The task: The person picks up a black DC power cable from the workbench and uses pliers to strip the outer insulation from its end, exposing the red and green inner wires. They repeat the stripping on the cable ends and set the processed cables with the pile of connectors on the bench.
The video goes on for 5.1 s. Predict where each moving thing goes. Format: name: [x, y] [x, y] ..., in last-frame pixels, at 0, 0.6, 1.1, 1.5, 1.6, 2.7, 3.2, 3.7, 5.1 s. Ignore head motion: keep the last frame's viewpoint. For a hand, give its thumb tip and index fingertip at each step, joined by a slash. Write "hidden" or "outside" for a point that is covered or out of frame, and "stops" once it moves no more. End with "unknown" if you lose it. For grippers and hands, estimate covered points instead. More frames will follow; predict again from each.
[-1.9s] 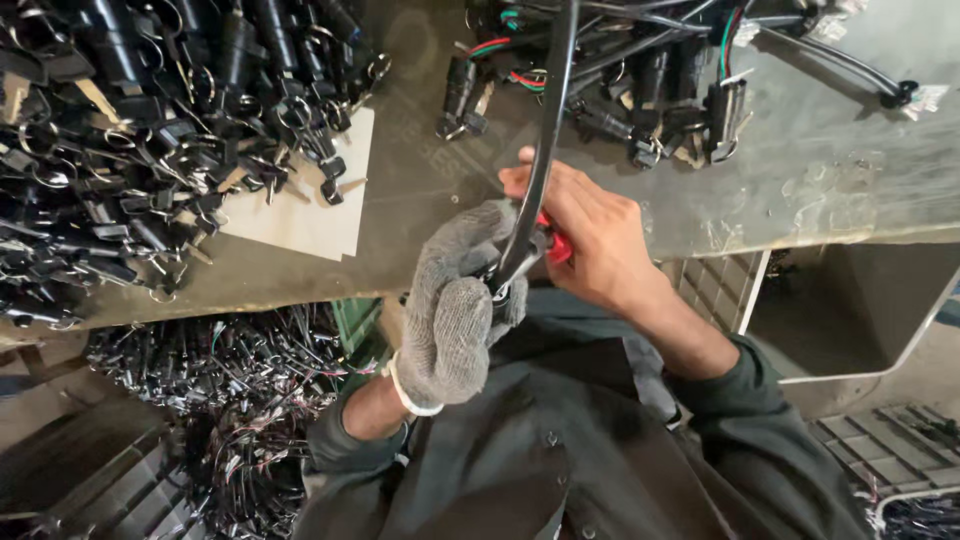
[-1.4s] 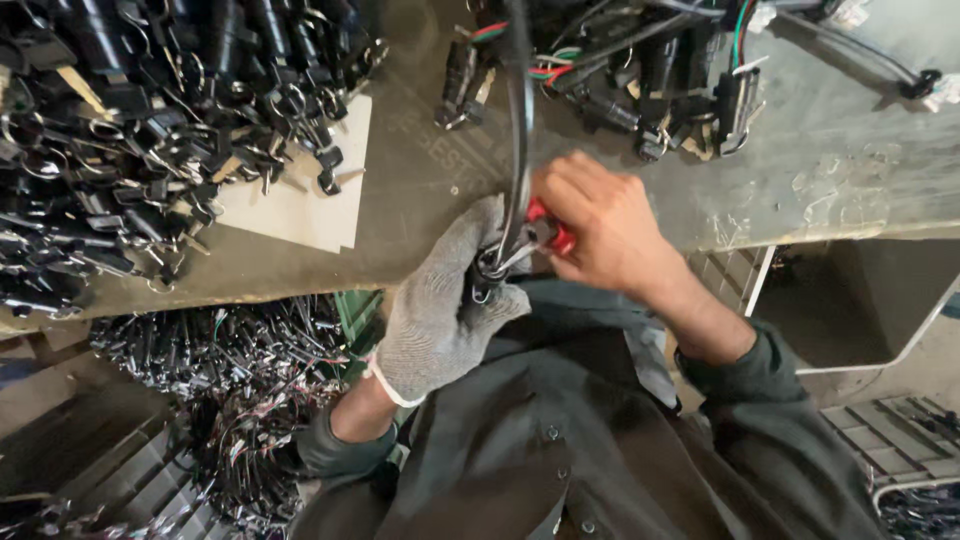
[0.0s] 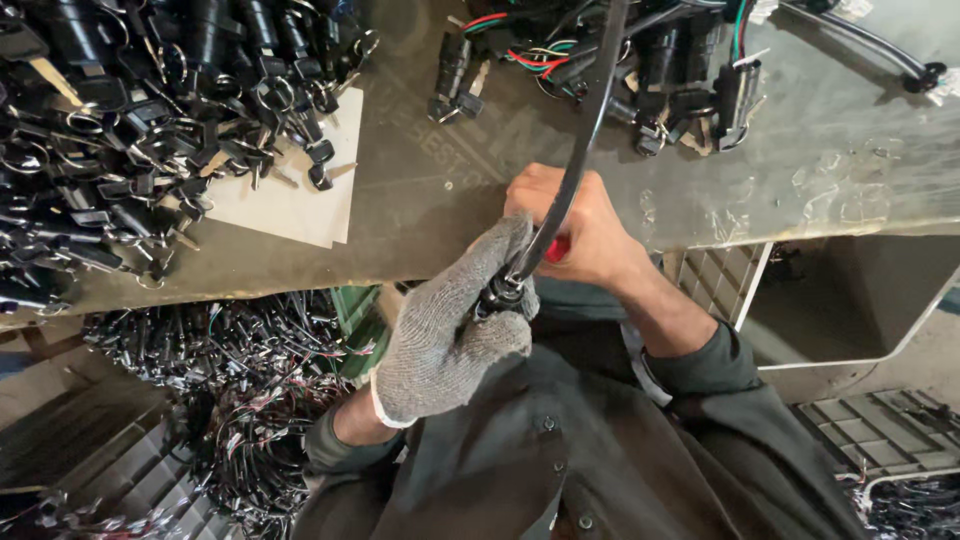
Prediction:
red and yellow needle-nose pliers: [555, 247] [522, 165] stops
black cable with key switch: hidden hidden hidden [537, 143] [568, 192] [694, 414] [618, 318] [433, 172] [423, 219]
right hand: [506, 259]/[524, 225] [527, 121]/[550, 32] outside [597, 135]/[608, 100] [557, 182]/[560, 151] outside/[838, 530] outside [544, 233]/[542, 196] [530, 239]/[527, 198]

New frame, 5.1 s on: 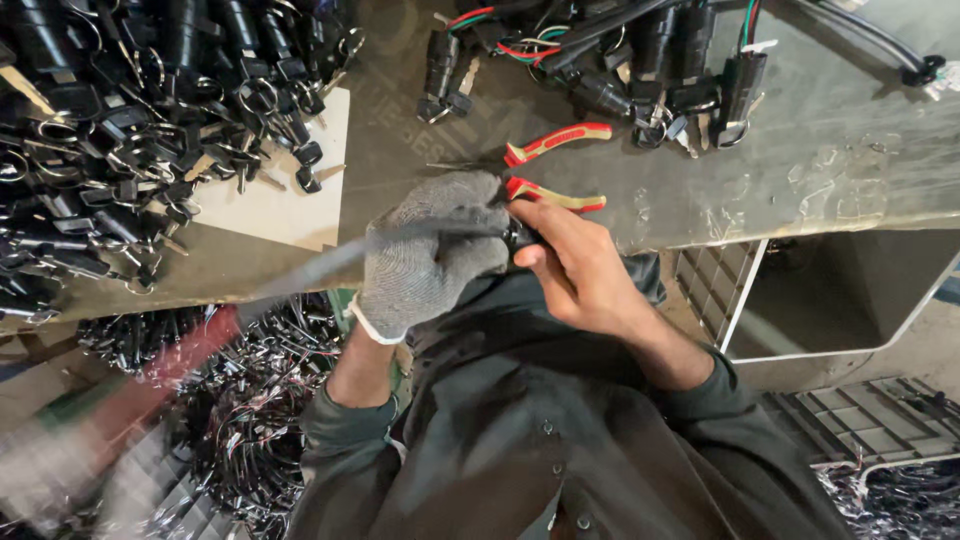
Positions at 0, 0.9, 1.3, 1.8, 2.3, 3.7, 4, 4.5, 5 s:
red and yellow needle-nose pliers: [519, 170] [519, 170] [519, 170] [508, 184] [517, 228] [535, 243] [541, 240] [513, 218] [494, 203]
black cable with key switch: [413, 231] [484, 192] [488, 166] [454, 156] [542, 217] [532, 179] [565, 252] [524, 169] hidden
left hand: [500, 253]/[481, 198] [524, 304]/[537, 256] [509, 241]/[519, 228] [429, 231]/[441, 214] [453, 280]/[456, 207] [478, 243]/[455, 202] [502, 319]/[506, 223] [482, 247]/[436, 163] [243, 154]/[43, 60]
right hand: [520, 249]/[517, 208] [535, 277]/[509, 265] [534, 238]/[513, 213] [499, 221]/[528, 149] [521, 224]/[508, 175] [533, 249]/[544, 223] [490, 239]/[529, 218] [499, 219]/[519, 183] outside

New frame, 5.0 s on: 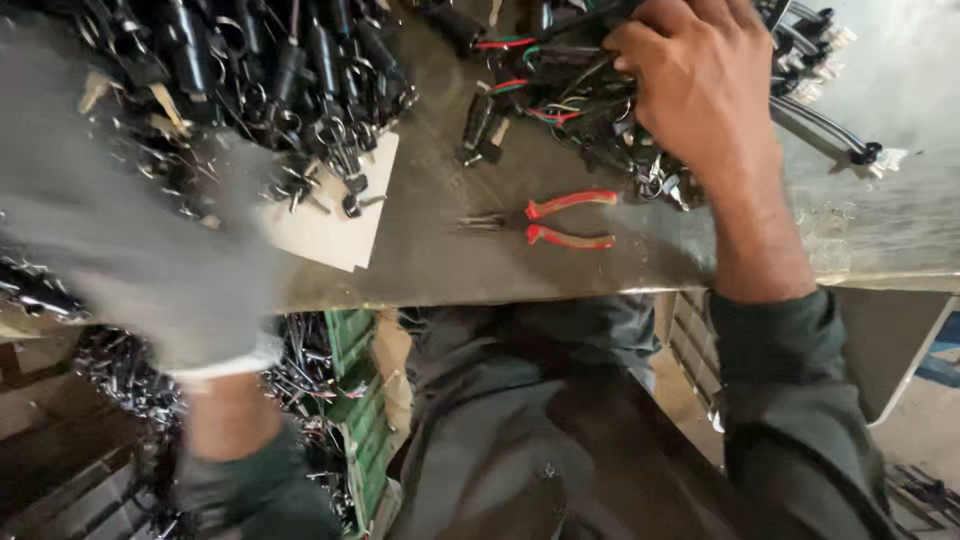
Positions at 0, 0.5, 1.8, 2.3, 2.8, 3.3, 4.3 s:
black cable with key switch: [660, 83] [672, 27] [474, 257] [473, 282] [686, 396] [487, 209] [464, 229]
left hand: [333, 166]/[215, 80] [504, 220]/[477, 151] [368, 242]/[447, 232] [457, 291]/[497, 272] [625, 411]/[651, 389] [489, 257]/[505, 220] [544, 268]/[515, 242]
right hand: [636, 66]/[614, 40] outside/[799, 15] [528, 308]/[519, 292] [532, 324]/[543, 286] [886, 399]/[859, 425] [522, 275]/[515, 228] [565, 279]/[562, 242]

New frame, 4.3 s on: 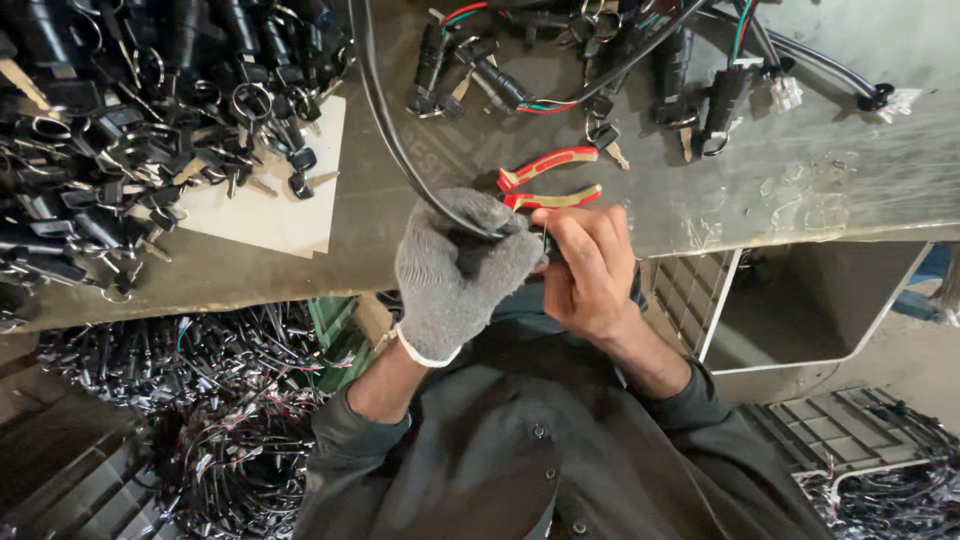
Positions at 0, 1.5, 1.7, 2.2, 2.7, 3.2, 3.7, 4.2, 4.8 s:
red and yellow needle-nose pliers: [513, 189] [513, 189] [513, 189] [513, 189] [607, 202] [544, 259] [537, 246] [559, 270] [548, 265]
black cable with key switch: [438, 204] [468, 221] [466, 304] [456, 179] [522, 217] [548, 244] [545, 230] [562, 240] [555, 222]
left hand: [528, 243]/[494, 216] [538, 310]/[555, 257] [534, 350]/[541, 328] [483, 246]/[498, 199] [506, 287]/[505, 238] [518, 323]/[500, 214] [525, 299]/[483, 209] [514, 291]/[491, 251] [513, 305]/[509, 224]
right hand: [551, 251]/[546, 215] [525, 288]/[507, 280] [550, 327]/[508, 295] [503, 284]/[534, 195] [576, 238]/[568, 201] [505, 249]/[540, 221] [526, 243]/[528, 219] [530, 258]/[562, 238] [505, 248]/[546, 235]

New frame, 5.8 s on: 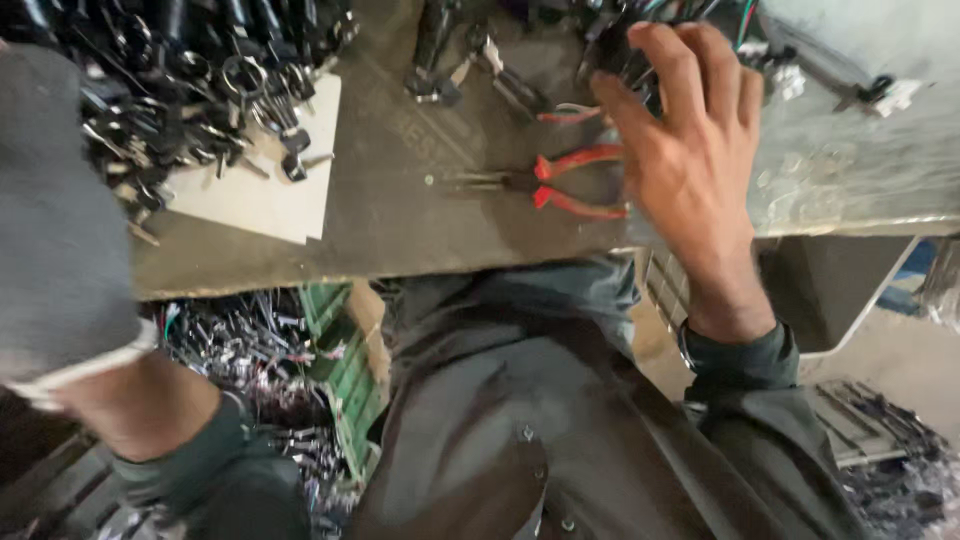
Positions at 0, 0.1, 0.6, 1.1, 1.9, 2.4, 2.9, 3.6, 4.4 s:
black cable with key switch: hidden [633, 37] [561, 183] [544, 264] [623, 279] [460, 165] [422, 262] [425, 238] [457, 313]
left hand: [232, 144]/[50, 45] [355, 173]/[229, 52] [522, 287]/[537, 233] [493, 218]/[539, 193] [574, 319]/[588, 321] [458, 217]/[482, 195] [491, 275]/[479, 236] [514, 255]/[500, 218] [510, 337]/[521, 295]
right hand: [600, 134]/[587, 82] [619, 117]/[595, 81] [595, 177]/[564, 151] [542, 324]/[518, 297] [794, 227]/[678, 264] [551, 195]/[527, 150] [528, 267]/[505, 187] [517, 256]/[512, 206] [516, 309]/[494, 297]

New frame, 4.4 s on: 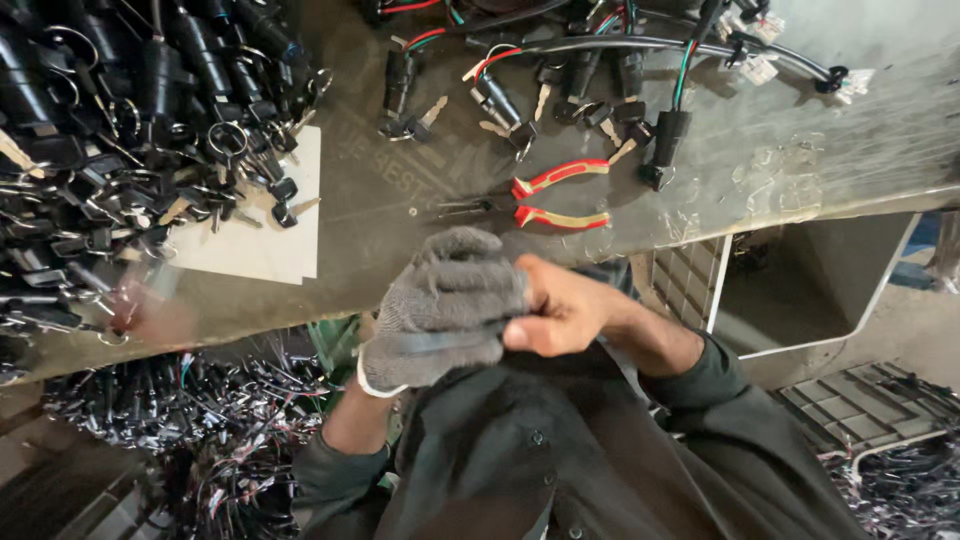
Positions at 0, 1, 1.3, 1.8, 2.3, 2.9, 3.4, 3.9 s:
red and yellow needle-nose pliers: [523, 202] [565, 183] [536, 251] [528, 254] [534, 264] [527, 279] [536, 270] [533, 262]
black cable with key switch: [450, 339] [485, 204] [511, 232] [536, 249] [521, 236] [536, 227] [562, 263] [533, 223]
left hand: [501, 358]/[506, 316] [468, 265]/[486, 239] [463, 299]/[477, 246] [485, 323]/[473, 224] [507, 306]/[457, 240] [468, 266]/[463, 234] [518, 344]/[511, 264] [500, 285]/[466, 219]
right hand: [510, 328]/[488, 318] [546, 219]/[560, 179] [504, 260]/[515, 227] [481, 255]/[520, 235] [501, 256]/[525, 233] [502, 291]/[532, 259] [465, 266]/[516, 244] [496, 255]/[539, 248]

